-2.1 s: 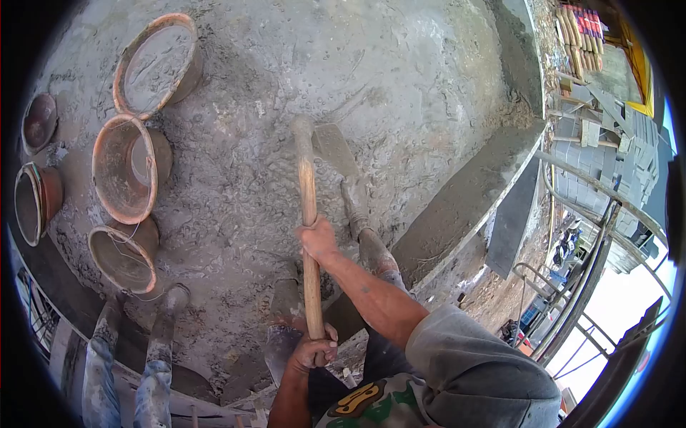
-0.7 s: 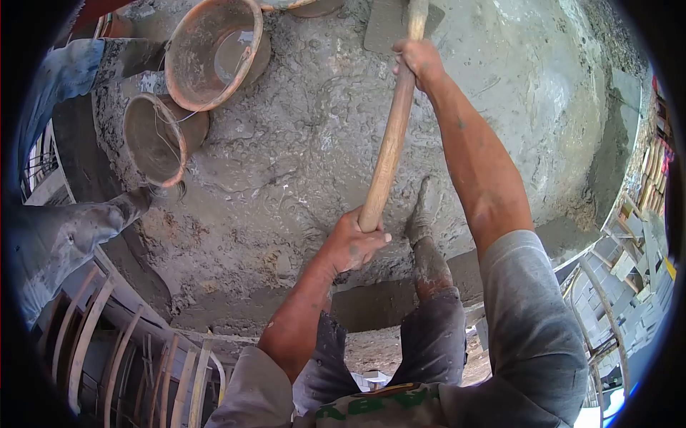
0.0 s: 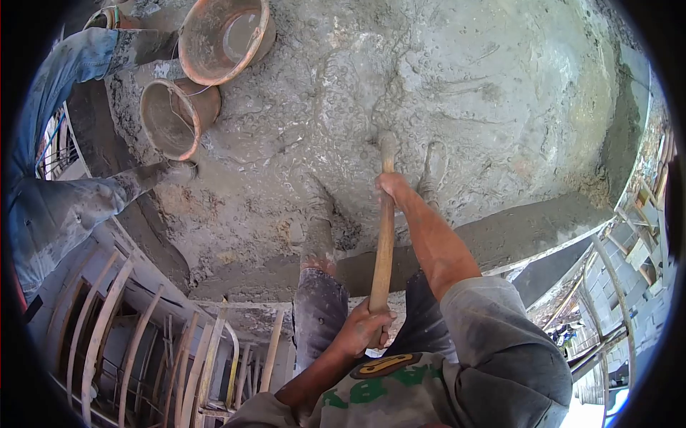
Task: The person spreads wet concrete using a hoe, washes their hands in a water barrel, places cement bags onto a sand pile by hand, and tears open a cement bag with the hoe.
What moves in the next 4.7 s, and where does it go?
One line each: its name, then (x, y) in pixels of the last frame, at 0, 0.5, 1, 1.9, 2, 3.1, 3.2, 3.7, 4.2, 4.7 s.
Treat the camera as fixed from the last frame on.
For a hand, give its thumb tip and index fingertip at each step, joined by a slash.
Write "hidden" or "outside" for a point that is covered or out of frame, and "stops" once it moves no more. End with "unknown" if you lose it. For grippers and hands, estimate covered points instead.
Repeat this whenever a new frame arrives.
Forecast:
wooden-handled hoe: (386, 219) (317, 224) (224, 90) (346, 153) (351, 168) (181, 174) (187, 119) (322, 68) (410, 145) (400, 232)
left hand: (395, 315)/(386, 311) (286, 407)/(304, 376) (324, 229)/(317, 228) (381, 282)/(374, 288) (384, 292)/(376, 294) (230, 383)/(231, 349) (245, 326)/(243, 306) (338, 227)/(331, 215) (417, 272)/(407, 273) (409, 337)/(401, 335)
right hand: (380, 189)/(380, 190) (326, 131)/(330, 134) (207, 106)/(222, 83) (337, 127)/(340, 128) (342, 145)/(345, 146) (190, 109)/(207, 106) (168, 121)/(188, 101) (294, 42)/(317, 34) (400, 127)/(402, 129) (391, 213)/(392, 215)

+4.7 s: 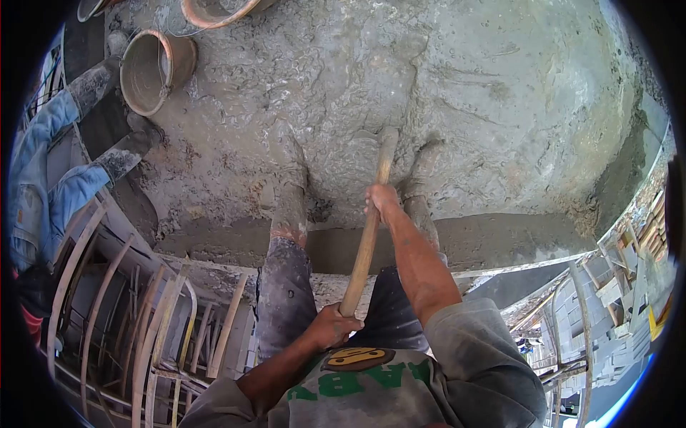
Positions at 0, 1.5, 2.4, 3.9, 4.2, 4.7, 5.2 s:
wooden-handled hoe: (373, 214) (286, 54) (332, 139) (194, 42) (202, 50) (238, 143) (241, 131)
left hand: (363, 329)/(356, 326) (273, 233)/(269, 212) (343, 285)/(338, 276) (262, 213)/(255, 203) (287, 207)/(281, 197) (233, 259)/(227, 248) (256, 245)/(251, 238)
right hand: (368, 192)/(368, 194) (262, 37)/(275, 33) (322, 140)/(327, 143) (164, 81)/(178, 50) (152, 115)/(158, 85) (231, 141)/(238, 142) (235, 131)/(240, 132)

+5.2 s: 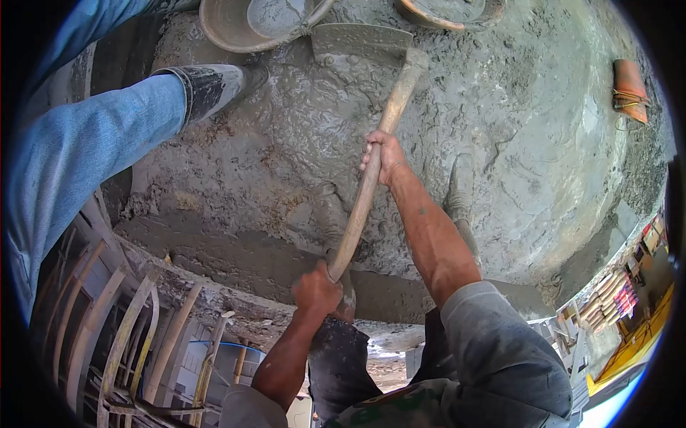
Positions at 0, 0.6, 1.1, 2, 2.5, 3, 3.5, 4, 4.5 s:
wooden-handled hoe: (381, 141) (460, 221) (425, 214) (486, 290) (620, 175) (614, 143) (529, 163) (493, 242) (476, 282)
left hand: (336, 284)/(324, 273) (400, 372)/(389, 358) (422, 350)/(413, 346) (514, 372)/(499, 381) (510, 397)/(498, 380) (454, 299)/(438, 278) (515, 278)/(503, 271) (495, 353)/(485, 351) (495, 360)/(483, 359)
right hand: (369, 137)/(369, 140) (444, 232)/(444, 236) (416, 194)/(415, 195) (453, 243)/(455, 245) (601, 122)/(591, 116) (618, 152)/(614, 142) (517, 130)/(516, 132) (478, 203)/(478, 206) (456, 246)/(456, 247)

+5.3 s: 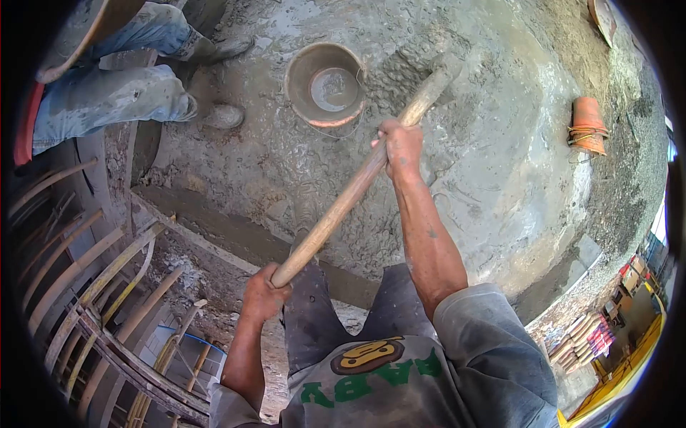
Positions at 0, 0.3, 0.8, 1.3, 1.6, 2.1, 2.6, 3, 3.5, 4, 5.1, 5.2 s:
wooden-handled hoe: (381, 155) (341, 143) (275, 151) (319, 183) (363, 223) (417, 179) (413, 243) (400, 267) (396, 251) (310, 152) (413, 295) (410, 300)
left hand: (291, 287)/(284, 278) (287, 268)/(279, 264) (313, 265)/(308, 265) (355, 264)/(350, 267) (395, 306)/(391, 308) (394, 270)/(386, 268) (409, 320)/(402, 322) (393, 326)/(389, 331) (383, 305)/(378, 306) (213, 249)/(209, 240) (387, 343)/(383, 341) (389, 344)/(385, 343)
right hand: (386, 126)/(388, 124) (324, 144)/(335, 132) (262, 145)/(265, 142) (307, 171)/(310, 173) (352, 212)/(354, 214) (414, 166)/(414, 169) (407, 231)/(408, 233) (392, 254)/(391, 257) (396, 221)/(396, 222) (288, 162)/(310, 163) (412, 278)/(409, 279) (410, 280)/(408, 282)

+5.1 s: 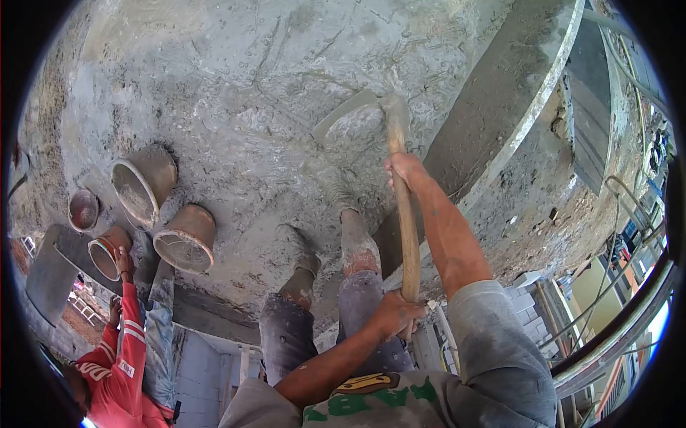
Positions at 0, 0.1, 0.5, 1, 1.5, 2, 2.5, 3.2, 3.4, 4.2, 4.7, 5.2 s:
wooden-handled hoe: (402, 193) (408, 200) (408, 220) (259, 310) (205, 311) (318, 175) (361, 213) (350, 226) (315, 204) (300, 283) (273, 304) (207, 325)
left hand: (425, 312)/(418, 315) (431, 310)/(424, 312) (408, 328)/(403, 333) (243, 401)/(248, 395) (232, 376)/(228, 369) (271, 304)/(260, 287) (313, 298)/(306, 290) (312, 298)/(305, 285) (296, 288)/(289, 278) (284, 349)/(283, 347) (243, 362)/(253, 356) (215, 386)/(210, 381)
right hand: (387, 164)/(390, 168) (392, 166)/(395, 170) (402, 177)/(405, 179) (276, 233)/(288, 224) (191, 345)/(199, 329) (328, 130)/(329, 132) (360, 189)/(361, 191) (358, 187)/(364, 185) (316, 174)/(319, 176) (312, 235)/(314, 232) (291, 246)/(292, 245) (192, 351)/(201, 338)

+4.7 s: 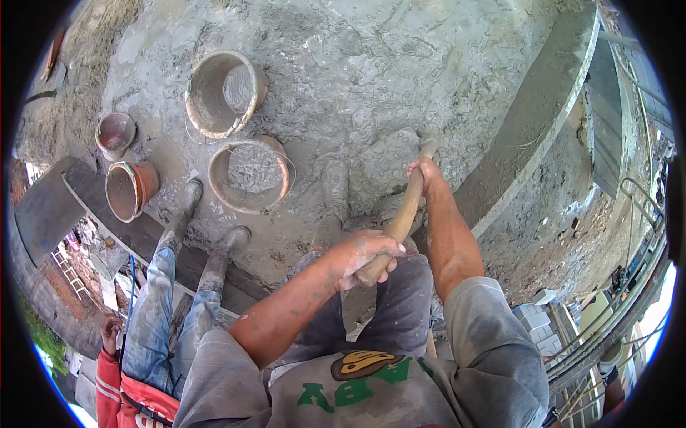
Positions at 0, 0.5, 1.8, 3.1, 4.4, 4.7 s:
wooden-handled hoe: (411, 201) (278, 255) (416, 230) (274, 215) (537, 13) outside
left hand: (402, 249)/(403, 251) (248, 363)/(240, 356) (430, 300)/(424, 298) (267, 345)/(260, 330) unknown
right hand: (411, 163)/(411, 163) (252, 283)/(271, 267) (406, 189)/(407, 191) (253, 234)/(277, 212) (583, 62)/(581, 65) outside/(576, 3)

